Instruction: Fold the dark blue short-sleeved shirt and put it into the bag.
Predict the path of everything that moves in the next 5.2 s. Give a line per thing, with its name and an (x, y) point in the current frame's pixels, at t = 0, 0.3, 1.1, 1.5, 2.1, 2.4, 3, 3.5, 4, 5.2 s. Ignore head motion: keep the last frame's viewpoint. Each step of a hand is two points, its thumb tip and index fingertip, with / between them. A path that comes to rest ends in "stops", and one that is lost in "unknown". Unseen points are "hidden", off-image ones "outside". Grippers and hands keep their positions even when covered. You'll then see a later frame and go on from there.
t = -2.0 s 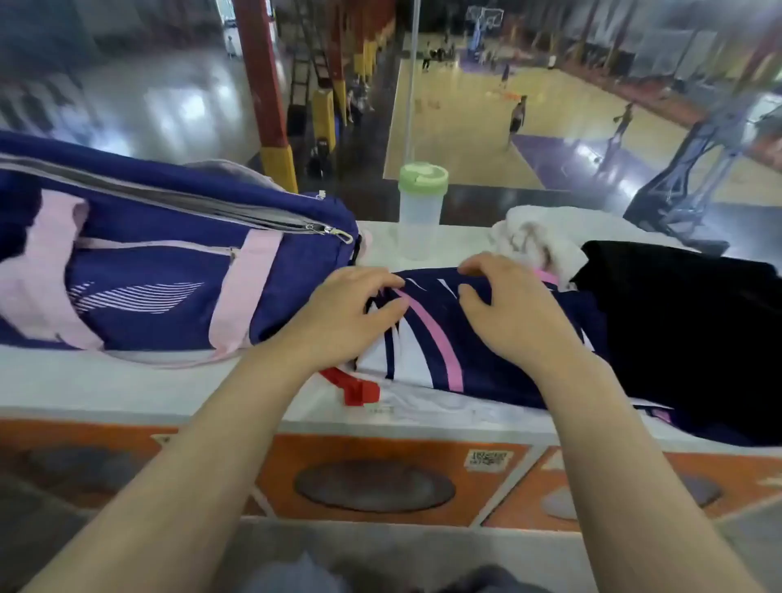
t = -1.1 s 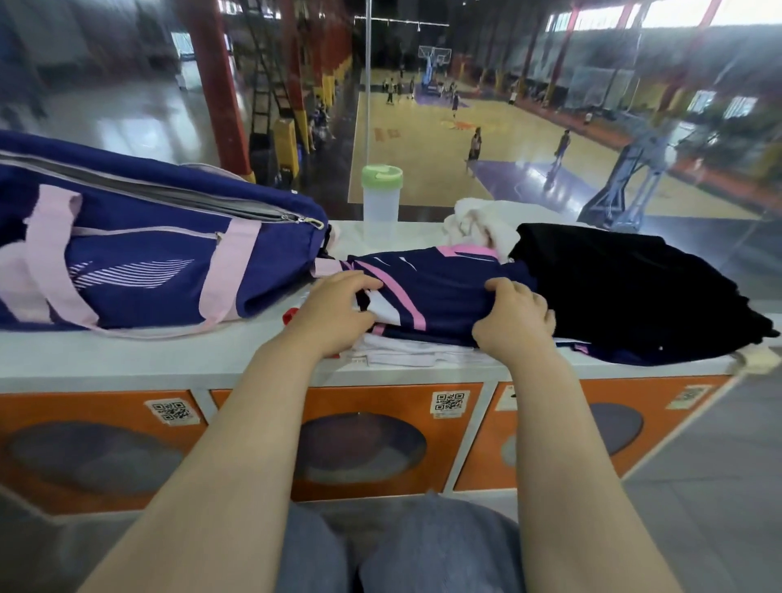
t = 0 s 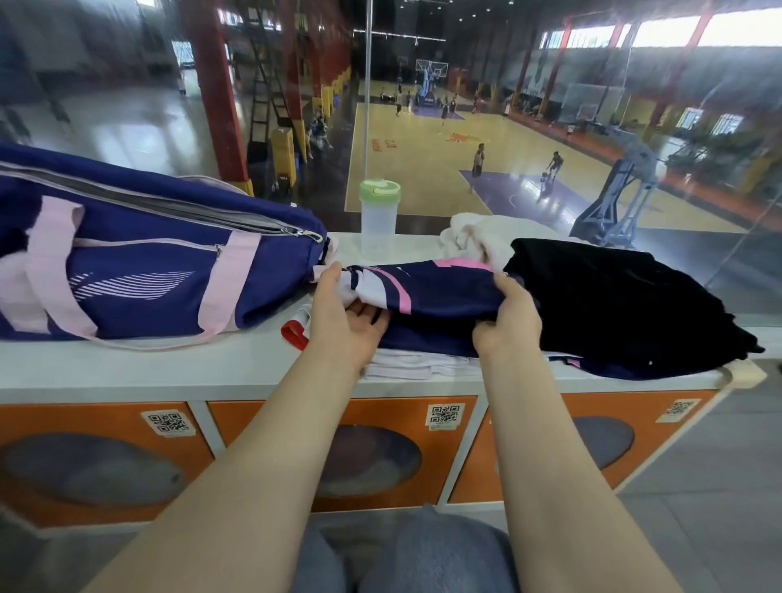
dark blue short-sleeved shirt: (430, 291) (420, 291) (383, 273) (381, 221) (329, 244) (331, 266) (307, 240) (329, 223) (307, 241) (223, 275)
blue duffel bag with pink straps: (153, 248) (153, 248) (153, 248) (153, 248) (153, 248) (153, 248) (153, 248) (145, 267) (162, 286) (186, 276)
left hand: (347, 261)/(367, 271) (374, 290)/(374, 264) (363, 267)/(369, 252) (355, 229)/(359, 206) (316, 247)/(320, 217) (300, 259)/(329, 226) (273, 206)/(277, 174) (255, 292)/(241, 278) (201, 234)/(214, 237) (144, 177)/(197, 144)
right hand: (487, 275)/(495, 279) (470, 236)/(464, 220) (412, 250)/(419, 249) (390, 205)/(387, 215) (336, 229)/(331, 189) (351, 237)/(345, 171) (303, 230)/(302, 206) (321, 181)/(340, 181) (309, 223)/(320, 200) (264, 284)/(223, 266)

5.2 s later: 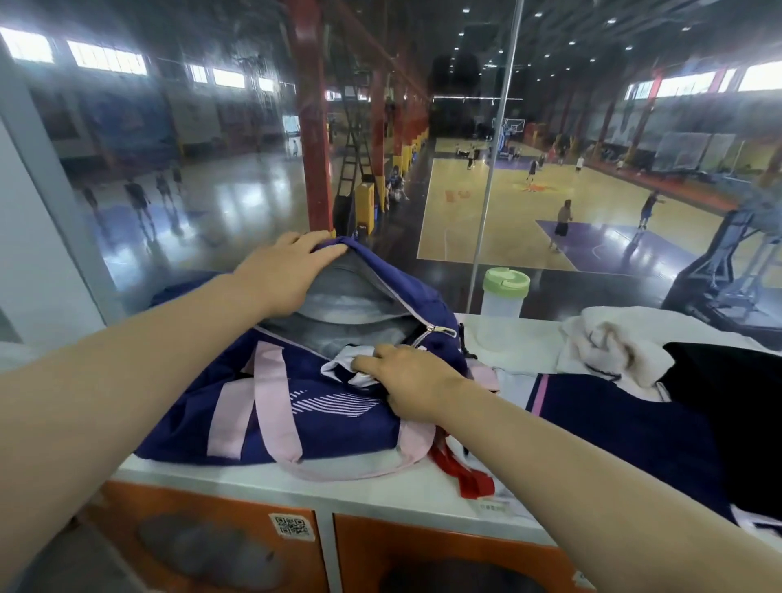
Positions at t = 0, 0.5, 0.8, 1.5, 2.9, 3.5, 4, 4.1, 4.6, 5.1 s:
dark blue short-sleeved shirt: (354, 372) (345, 379) (359, 356) (355, 360) (367, 344) (388, 348) (380, 337) (379, 337) (388, 330) (400, 339)
blue duffel bag with pink straps: (312, 361) (298, 372) (293, 388) (299, 391) (319, 369) (309, 371) (322, 371) stops
left hand: (296, 275)/(342, 244) (340, 406)/(332, 392) (355, 446)/(345, 429) (301, 329)/(334, 303) (321, 305)/(344, 280) (390, 378)/(408, 356) (391, 364)/(403, 356) (392, 363)/(403, 356) (415, 363)/(419, 346) (400, 355)/(393, 340)
right hand: (392, 384)/(353, 360) (369, 368)/(346, 360) (377, 332)/(362, 321) (382, 394)/(357, 370) (396, 345)/(389, 329) (443, 368)/(438, 359) (452, 357)/(461, 367) (440, 346)/(448, 362) (422, 360)/(407, 282) (442, 326)/(432, 306)

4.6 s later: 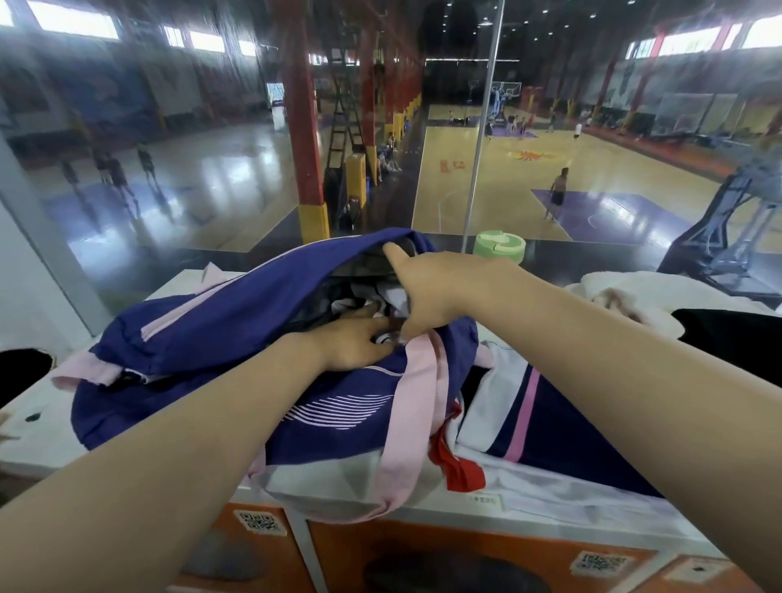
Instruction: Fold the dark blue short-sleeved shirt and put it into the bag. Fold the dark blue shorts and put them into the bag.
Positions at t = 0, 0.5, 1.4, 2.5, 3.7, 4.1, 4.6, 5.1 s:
dark blue short-sleeved shirt: (367, 303) (378, 314) stops
dark blue shorts: (568, 430) (568, 430) (632, 444) (637, 438) (560, 427) (553, 419) (552, 422) (554, 428)
left hand: (397, 340)/(403, 320) (378, 331)/(372, 314) (521, 463)/(523, 392) (489, 426)/(532, 401) (469, 415)/(497, 388) (466, 416)/(499, 389) (463, 424)/(500, 397) (469, 413)/(498, 369)
right hand: (402, 337)/(385, 248) (424, 297)/(413, 275) (636, 480)/(604, 413) (706, 405)/(706, 417) (567, 397)/(608, 445) (546, 347)/(559, 369) (531, 351)/(540, 341) (527, 339)/(520, 327)

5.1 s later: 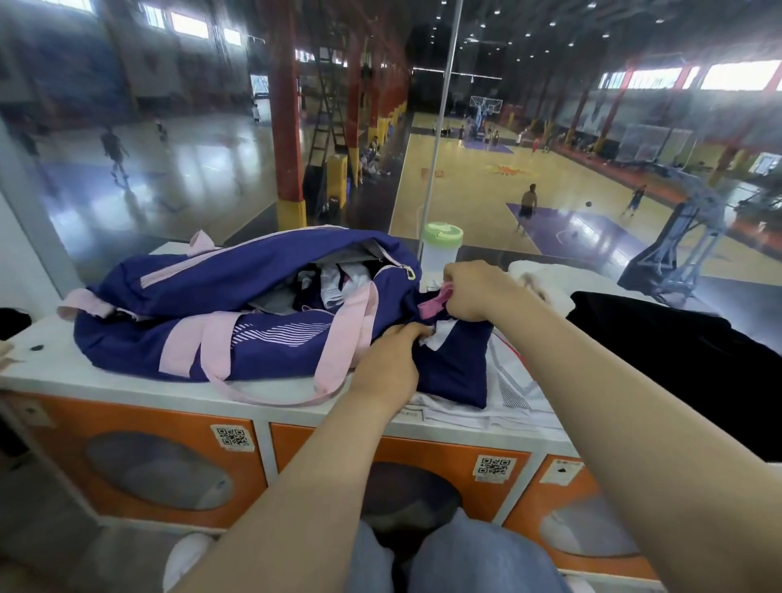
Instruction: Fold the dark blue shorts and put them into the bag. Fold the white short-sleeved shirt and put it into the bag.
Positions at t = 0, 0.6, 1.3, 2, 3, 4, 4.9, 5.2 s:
dark blue shorts: (455, 352) (386, 307) (293, 309) (258, 284) (287, 282) (233, 302) (256, 304) (256, 304)
blue duffel bag with pink straps: (250, 306) (246, 309) (263, 311) (271, 301) (273, 307) (263, 314) (256, 307) (240, 302)
left hand: (403, 353)/(428, 322) (264, 326)/(261, 311) (243, 285)/(252, 266) (211, 223)/(251, 201) (292, 311)/(300, 284) (182, 309)/(163, 310) (214, 278)/(241, 284) (289, 314)/(315, 312)
right hand: (451, 301)/(448, 292) (417, 243)/(394, 230) (330, 291)/(309, 276) (288, 260)/(273, 235) (283, 322)/(285, 319) (250, 330)/(253, 303) (298, 290)/(279, 284) (370, 316)/(347, 305)

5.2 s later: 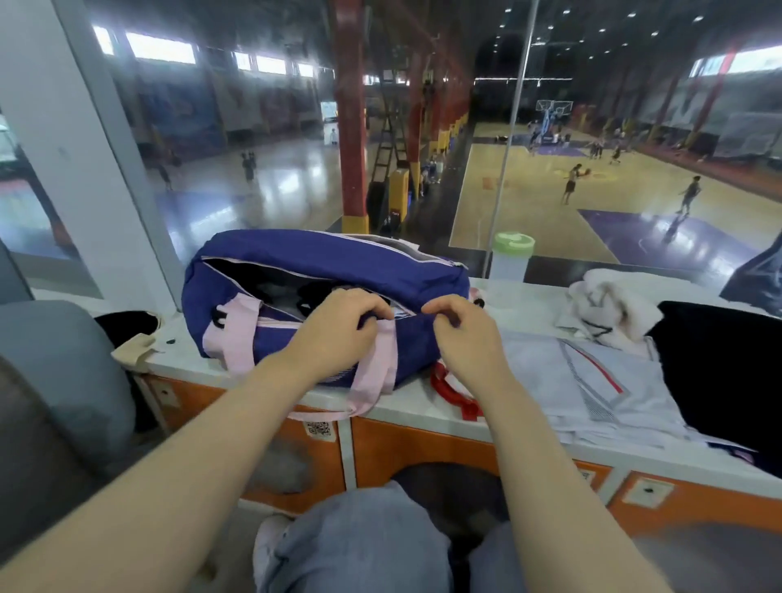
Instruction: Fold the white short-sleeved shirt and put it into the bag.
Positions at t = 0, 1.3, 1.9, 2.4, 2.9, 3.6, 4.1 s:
white short-sleeved shirt: (574, 389) (554, 382) (508, 345) (507, 371) (507, 380) (526, 407) (517, 397)
left hand: (371, 316)/(394, 315) (538, 410)/(546, 376) (453, 329)/(467, 316) (494, 350)/(486, 344) (474, 371)/(485, 347) (501, 385)/(512, 371) (496, 370)/(446, 318)
right hand: (444, 320)/(422, 309) (611, 371)/(616, 364) (474, 368)/(466, 344) (542, 338)/(542, 326) (500, 331)/(508, 331) (532, 368)/(542, 367) (524, 331)/(525, 327)

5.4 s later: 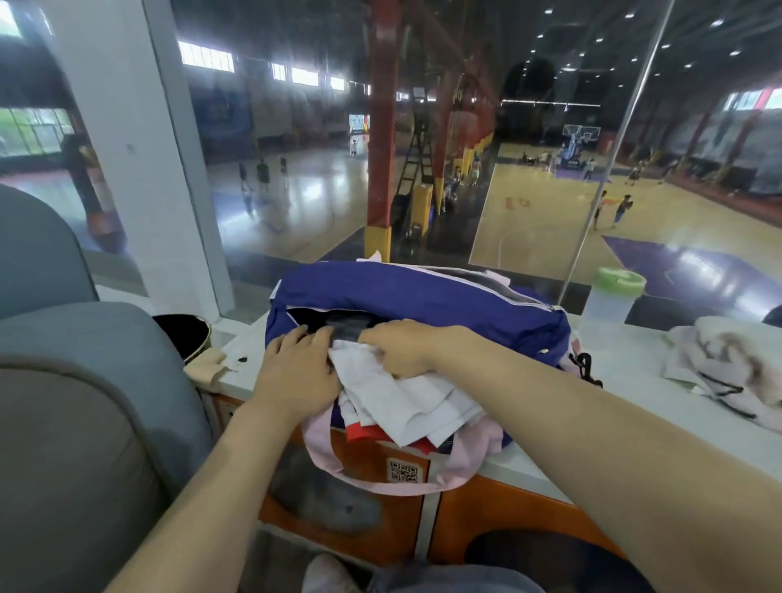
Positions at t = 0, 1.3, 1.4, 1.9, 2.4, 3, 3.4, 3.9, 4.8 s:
white short-sleeved shirt: (397, 394) (339, 325) (333, 325) (341, 304) (352, 315) (356, 323) (351, 335) (371, 309) hidden
blue duffel bag with pink straps: (415, 336) (421, 333) (420, 335) (416, 336) (405, 338) (413, 345) (403, 350) (412, 328) (438, 353)
left hand: (340, 359)/(333, 330) (321, 301)/(314, 251) (317, 309)/(312, 258) (304, 300)/(312, 253) (341, 320)/(348, 315) (345, 339)/(343, 318) (339, 344)/(333, 316) (350, 308)/(361, 259) (426, 336)/(438, 326)
right hand: (386, 360)/(369, 354) (332, 288)/(333, 279) (336, 289)/(338, 283) (311, 331)/(321, 302) (364, 351)/(383, 352) (364, 397)/(369, 409) (407, 344)/(433, 372) (470, 333)/(492, 253) (492, 346)/(491, 322)

